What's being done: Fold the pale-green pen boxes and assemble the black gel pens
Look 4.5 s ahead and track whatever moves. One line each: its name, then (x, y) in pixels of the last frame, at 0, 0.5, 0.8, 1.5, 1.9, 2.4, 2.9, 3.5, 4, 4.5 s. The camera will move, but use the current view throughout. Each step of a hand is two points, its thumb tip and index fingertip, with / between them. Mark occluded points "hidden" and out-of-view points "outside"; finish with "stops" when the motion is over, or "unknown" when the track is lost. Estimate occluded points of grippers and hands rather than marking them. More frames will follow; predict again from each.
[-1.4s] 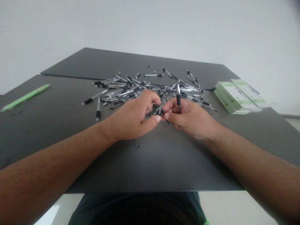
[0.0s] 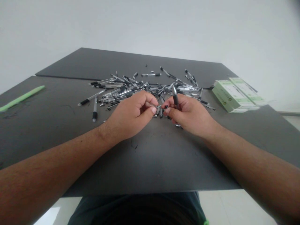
black gel pen: (176, 104) (174, 107) (174, 107) (169, 117) (169, 123) (175, 105) (181, 100) (179, 106) (177, 106) (178, 114)
clear pen cap: (166, 108) (160, 112) (159, 112) (160, 110) (159, 112) (159, 114) (162, 109) (160, 111) stops
left hand: (153, 110)/(155, 108) (158, 116)/(152, 113) (155, 116)/(152, 114) (161, 118)/(157, 111) (162, 116)/(155, 113) (160, 118)/(157, 114) (163, 120)/(157, 114) (163, 120)/(155, 115) (163, 122)/(156, 117) (164, 117)/(156, 116)
right hand: (165, 111)/(163, 110) (163, 113)/(163, 113) (164, 113)/(163, 114) (168, 117)/(161, 112) (167, 120)/(160, 114) (158, 121)/(161, 117) (158, 112)/(161, 107) (157, 114)/(158, 110) (162, 114)/(159, 113) (165, 115)/(159, 118)

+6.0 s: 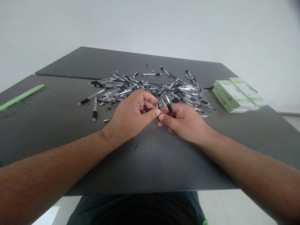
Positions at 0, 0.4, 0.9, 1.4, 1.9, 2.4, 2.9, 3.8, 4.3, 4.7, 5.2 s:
black gel pen: (172, 113) (173, 113) (172, 113) (173, 113) (171, 111) (170, 107) (168, 107) (168, 107) (174, 95) (142, 68) (129, 68)
clear pen cap: (157, 107) (157, 107) (159, 109) (157, 107) (151, 98) (150, 96) (154, 102) (153, 102) (163, 88) (132, 66) (121, 68)
left hand: (159, 113)/(154, 105) (159, 112)/(152, 108) (157, 112)/(159, 110) (158, 111)/(152, 108) (152, 93)/(142, 91) (150, 87)/(139, 91) (154, 98)/(147, 100) (152, 101)/(146, 97) (153, 108)/(149, 110) (168, 137)/(159, 136) (166, 146)/(163, 144)
right hand: (156, 118)/(159, 123) (158, 118)/(160, 124) (158, 117)/(160, 123) (158, 116)/(161, 123) (164, 114)/(164, 109) (168, 108)/(163, 111) (167, 109)/(161, 110) (167, 108)/(161, 108) (174, 98)/(172, 97) (147, 72)/(143, 70) (128, 73)/(130, 68)

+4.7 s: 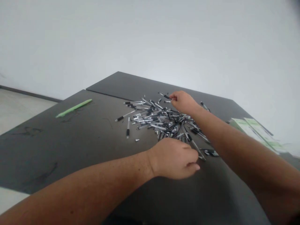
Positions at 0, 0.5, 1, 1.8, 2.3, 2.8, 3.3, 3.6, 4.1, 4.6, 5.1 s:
black gel pen: (170, 98) (154, 93) stops
clear pen cap: (161, 94) (147, 91) (146, 91) hidden hidden hidden hidden hidden hidden hidden hidden
left hand: (197, 167)/(187, 164) (193, 176)/(189, 173) (192, 172)/(186, 170) (189, 170)/(186, 168) (188, 168)/(185, 166) (189, 165)/(183, 163) (187, 162)/(180, 161) (184, 160)/(178, 161) stops
right hand: (173, 101)/(168, 99) (152, 96)/(153, 93) (151, 92)/(151, 91) (145, 100)/(149, 101) (148, 103)/(151, 103) (155, 103)/(156, 105) (212, 118)/(209, 118) (211, 130)/(209, 130) (195, 142)/(193, 138) (198, 139)/(193, 132) (198, 138)/(195, 135)

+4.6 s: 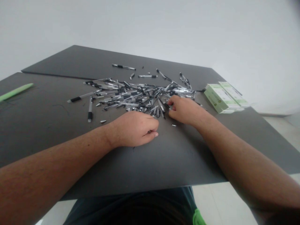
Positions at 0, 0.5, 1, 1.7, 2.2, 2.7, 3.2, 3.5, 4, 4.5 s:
black gel pen barrel: hidden hidden hidden hidden hidden hidden (172, 97) (166, 98) (170, 92) (170, 105)
left hand: (153, 133)/(148, 135) (153, 134)/(148, 135) (153, 135)/(148, 136) (153, 136)/(147, 137) (153, 136)/(147, 136) (153, 135)/(147, 136) (154, 134)/(147, 136) (155, 134)/(148, 135) (154, 126)/(149, 128) (155, 112)/(159, 111)
right hand: (172, 111)/(169, 105) (173, 110)/(170, 107) (175, 107)/(174, 106) (176, 107)/(175, 106) (175, 107)/(174, 106) (178, 109)/(177, 108) (170, 99)/(170, 101) (163, 99)/(165, 101) (164, 94)/(165, 97) (160, 110)/(163, 112)

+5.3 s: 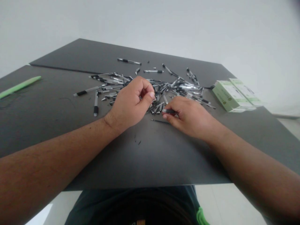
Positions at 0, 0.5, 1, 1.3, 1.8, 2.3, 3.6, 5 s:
black gel pen barrel: (175, 113) (167, 117) (164, 117) (163, 118) (173, 108) (178, 105) (182, 93) (175, 105)
thin ink refill: (162, 121) hidden hidden hidden hidden (165, 101) (145, 81) (160, 102)
left hand: (151, 94)/(150, 97) (151, 96)/(151, 98) (150, 94)/(152, 95) (150, 94)/(152, 95) (153, 97)/(155, 98) (161, 107)/(164, 101) (139, 76)/(134, 78) (157, 103)/(157, 105)
right hand: (165, 115)/(164, 115) (161, 120)/(160, 118) (158, 119)/(157, 117) (157, 119)/(157, 119) (166, 109)/(161, 108) (171, 104)/(164, 101) (177, 95)/(173, 95) (168, 107)/(164, 106)

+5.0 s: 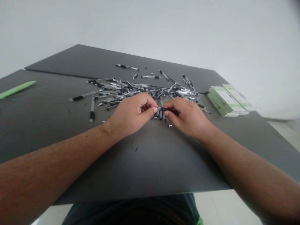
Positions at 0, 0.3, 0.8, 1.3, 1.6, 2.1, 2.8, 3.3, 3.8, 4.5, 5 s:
black gel pen barrel: (172, 111) (174, 111) (178, 119) (177, 119) (179, 116) (179, 114) (175, 112) (174, 108) (172, 111) stops
silver pen tip: (170, 126) (170, 126) (170, 126) (168, 125) (164, 120) (165, 115) (160, 111) (156, 105) (158, 110) stops
left hand: (154, 109)/(155, 111) (155, 110)/(156, 104) (153, 108)/(154, 102) (153, 109)/(155, 105) (162, 118)/(164, 118) (167, 118)/(163, 119) (160, 111)/(159, 115) (155, 105)/(154, 107) (156, 109)/(155, 111) stops
right hand: (166, 113)/(162, 112) (168, 113)/(166, 112) (176, 127)/(169, 127) (172, 125)/(171, 125) (168, 120)/(166, 119) (166, 118)/(164, 116) (166, 117)/(163, 107) (169, 109)/(164, 108) (168, 112)/(162, 110) (165, 114)/(164, 111) (164, 114)/(163, 112)

